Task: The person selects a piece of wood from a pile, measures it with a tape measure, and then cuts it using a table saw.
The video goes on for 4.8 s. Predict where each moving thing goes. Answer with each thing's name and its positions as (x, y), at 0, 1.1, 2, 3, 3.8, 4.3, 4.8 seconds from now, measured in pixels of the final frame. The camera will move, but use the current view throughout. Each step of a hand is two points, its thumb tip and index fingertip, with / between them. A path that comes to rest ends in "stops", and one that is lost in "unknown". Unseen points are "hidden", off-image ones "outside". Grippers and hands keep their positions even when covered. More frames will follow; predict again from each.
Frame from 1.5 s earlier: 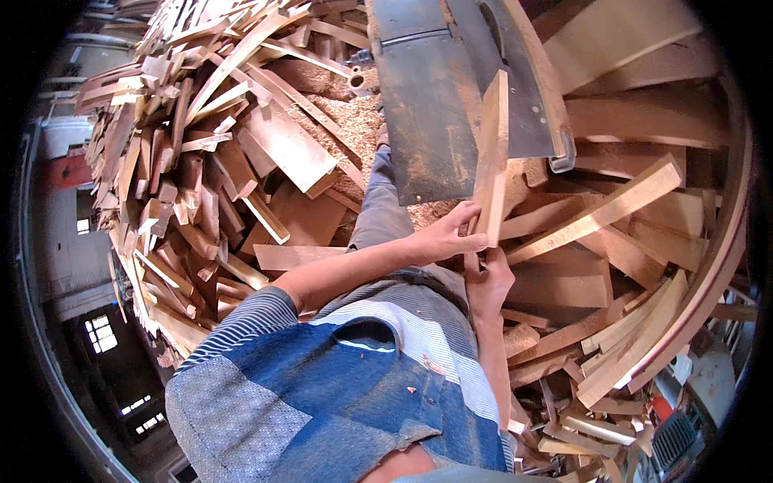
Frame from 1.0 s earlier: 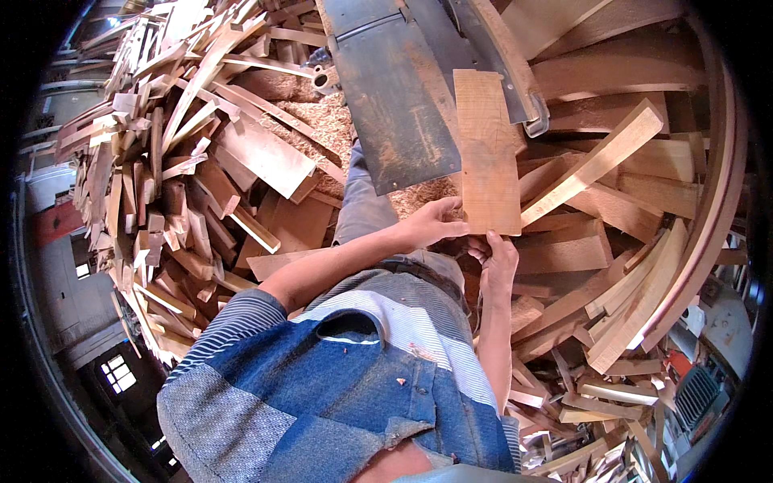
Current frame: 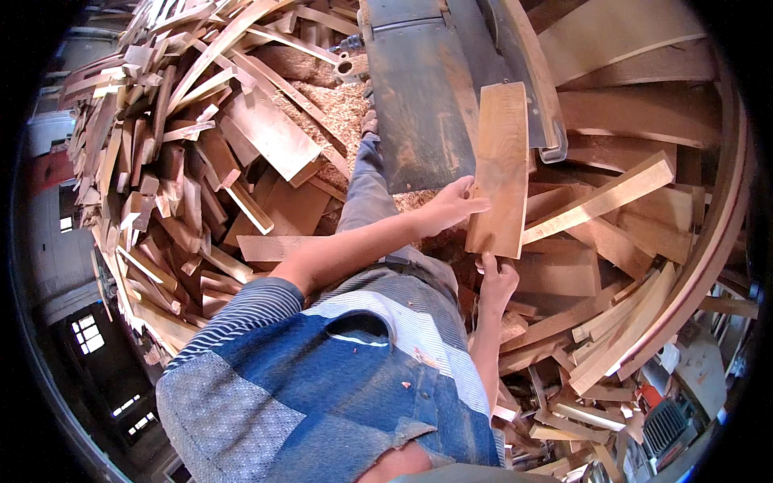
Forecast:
short wooden board: (500, 170) (457, 167) (470, 163) (523, 128) (521, 109) (518, 100) (517, 89)
left hand: (488, 203)/(487, 192) (441, 174)/(458, 187) (468, 187)/(479, 192) (504, 119)/(503, 111) (502, 101)/(499, 98) (499, 93)/(497, 90) (507, 117)/(503, 114)
right hand: (488, 253)/(486, 257) (484, 246)/(486, 241) (474, 261)/(490, 237) (533, 202)/(523, 203) (538, 184)/(531, 195) (535, 172)/(528, 183) (534, 157)/(526, 169)

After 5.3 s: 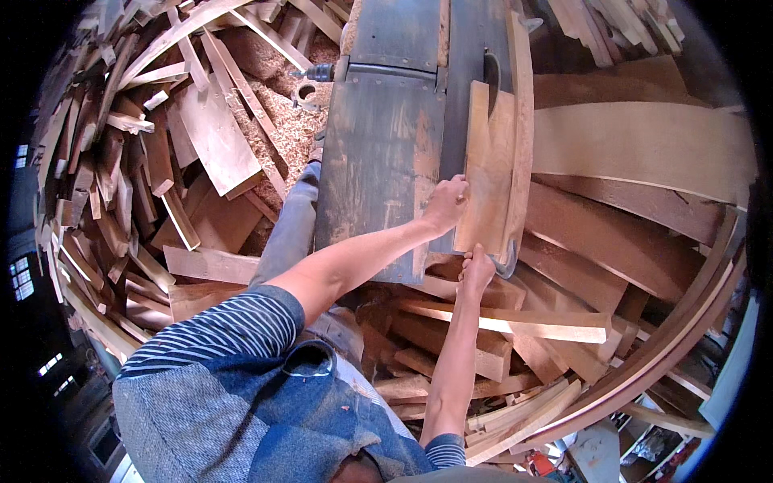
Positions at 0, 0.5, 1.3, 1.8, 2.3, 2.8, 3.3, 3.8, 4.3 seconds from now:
short wooden board: (488, 171) (490, 160) (492, 144) (493, 141) (494, 129) (496, 121) (501, 114) (502, 103) (502, 89)
left hand: (466, 199)/(466, 193) (467, 184)/(467, 180) (469, 170)/(471, 163) (469, 166)/(474, 156) (461, 162)/(457, 153) (367, 171)/(318, 145) stops
right hand: (480, 244)/(467, 257) (482, 231)/(471, 242) (482, 220)/(475, 229) (498, 216)/(499, 193) (499, 202)/(500, 180) (500, 196)/(502, 169) (500, 193)/(503, 159) (501, 180)/(503, 148) (502, 168)/(503, 134)

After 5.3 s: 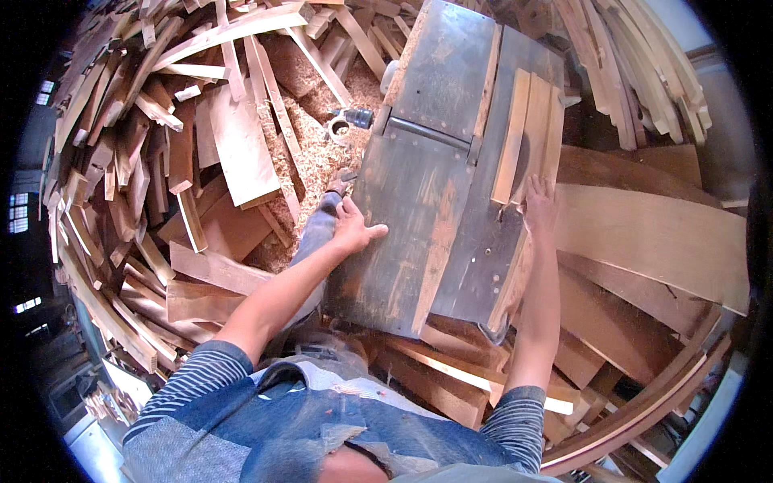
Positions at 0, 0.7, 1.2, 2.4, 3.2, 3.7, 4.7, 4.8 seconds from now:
short wooden board: (534, 141) (541, 67) (547, 65) (441, 288) (446, 161) (388, 300) (361, 284) (334, 274)
narrow wooden strip: (512, 136) (499, 68) stops
left hand: (384, 232)/(344, 198) (384, 251)/(346, 221) (388, 253)/(350, 222) (363, 247)/(341, 214) (304, 250)/(298, 230) (382, 255)/(403, 261) (298, 267)/(298, 265) (288, 264)/(289, 262)
right hand: (522, 207)/(529, 176) (545, 125)/(545, 98) (518, 77)/(539, 72) (411, 355)/(438, 346) (444, 233)/(444, 213) (401, 368)/(380, 350) (352, 352)/(353, 343) (341, 345)/(343, 335)

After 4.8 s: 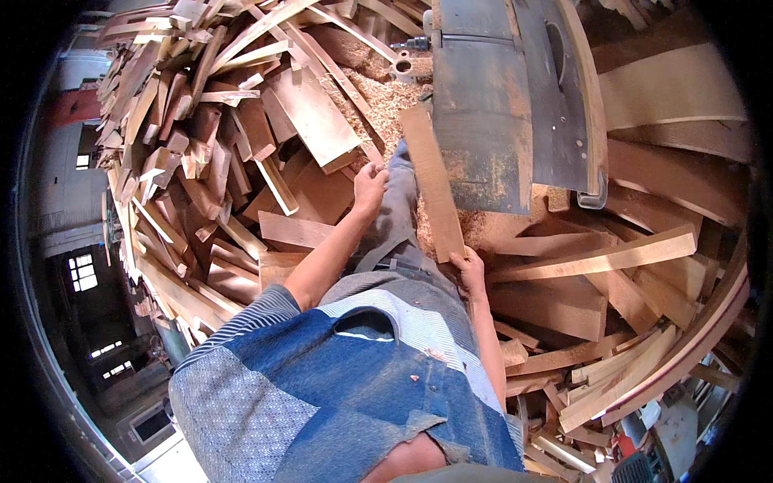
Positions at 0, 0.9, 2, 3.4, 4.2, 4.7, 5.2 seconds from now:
short wooden board: (432, 182) (479, 148) (472, 82) (484, 44) (484, 16) (485, 1) outside
left hand: (387, 171)/(387, 171) (502, 148)/(492, 123) (492, 85)/(481, 68) (500, 46)/(492, 33) (499, 17)/(491, 7) (499, 3)/outside outside
right hand: (453, 255)/(452, 246) (486, 230)/(488, 226) (447, 147)/(465, 118) (457, 96)/(476, 68) (462, 59)/(478, 35) (463, 38)/(478, 19) (467, 16)/outside

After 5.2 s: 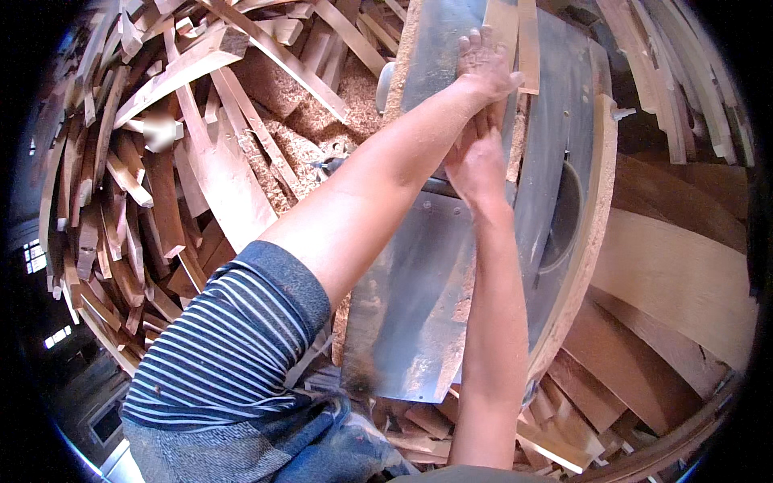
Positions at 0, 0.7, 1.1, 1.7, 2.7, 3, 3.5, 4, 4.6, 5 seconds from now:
short wooden board: (496, 58) (407, 217) (423, 385) (417, 422) (419, 408) (411, 400) (414, 368) (416, 335) (433, 380) (458, 413)
left hand: (516, 71)/(499, 41) (371, 165)/(431, 173) (398, 358)/(446, 374) (390, 407)/(439, 419) (409, 398)/(439, 399) (411, 380)/(429, 382) (405, 357)/(398, 337) (445, 333)/(441, 303) (424, 393)/(447, 375) (441, 418)/(447, 407)
right hand: (446, 129)/(466, 94) (368, 384)/(379, 370) (398, 444)/(407, 436) (396, 441)/(407, 434) (391, 441)/(398, 430) (397, 449)/(389, 434) (393, 420)/(390, 415) (399, 390)/(390, 395) (427, 433)/(434, 429) (442, 451)/(440, 441)

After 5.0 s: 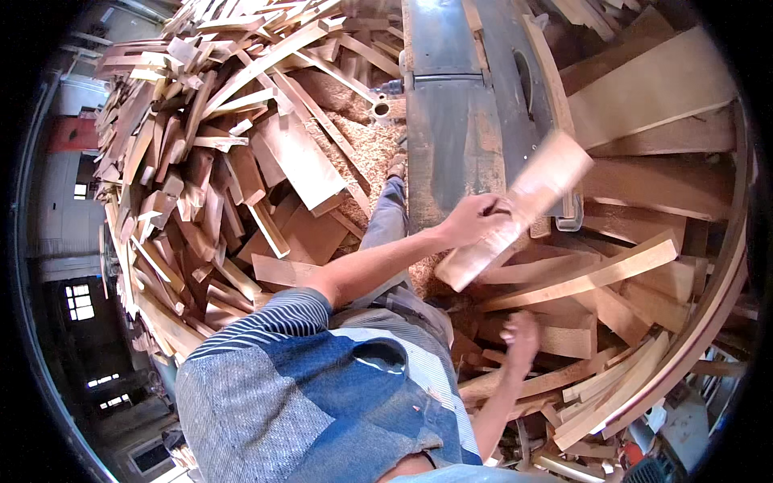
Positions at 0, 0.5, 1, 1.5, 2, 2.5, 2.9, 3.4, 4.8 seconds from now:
short wooden board: (515, 210) (460, 214) (451, 195) (433, 164) (431, 138) (430, 118) (430, 105) (431, 94) (432, 67)
left hand: (502, 218)/(504, 211) (452, 207)/(444, 202) (470, 182)/(460, 161) (458, 151)/(444, 132) (457, 126)/(441, 109) (456, 106)/(440, 89) (455, 92)/(439, 75) (457, 78)/(441, 62) (450, 43)/(438, 29)
right hand: (526, 318)/(521, 313) (466, 291)/(459, 292) (465, 269)/(453, 278) (452, 236)/(441, 250) (451, 209)/(440, 224) (447, 185)/(436, 199) (443, 167)/(434, 182) (442, 154)/(433, 168) (441, 129)/(435, 145)

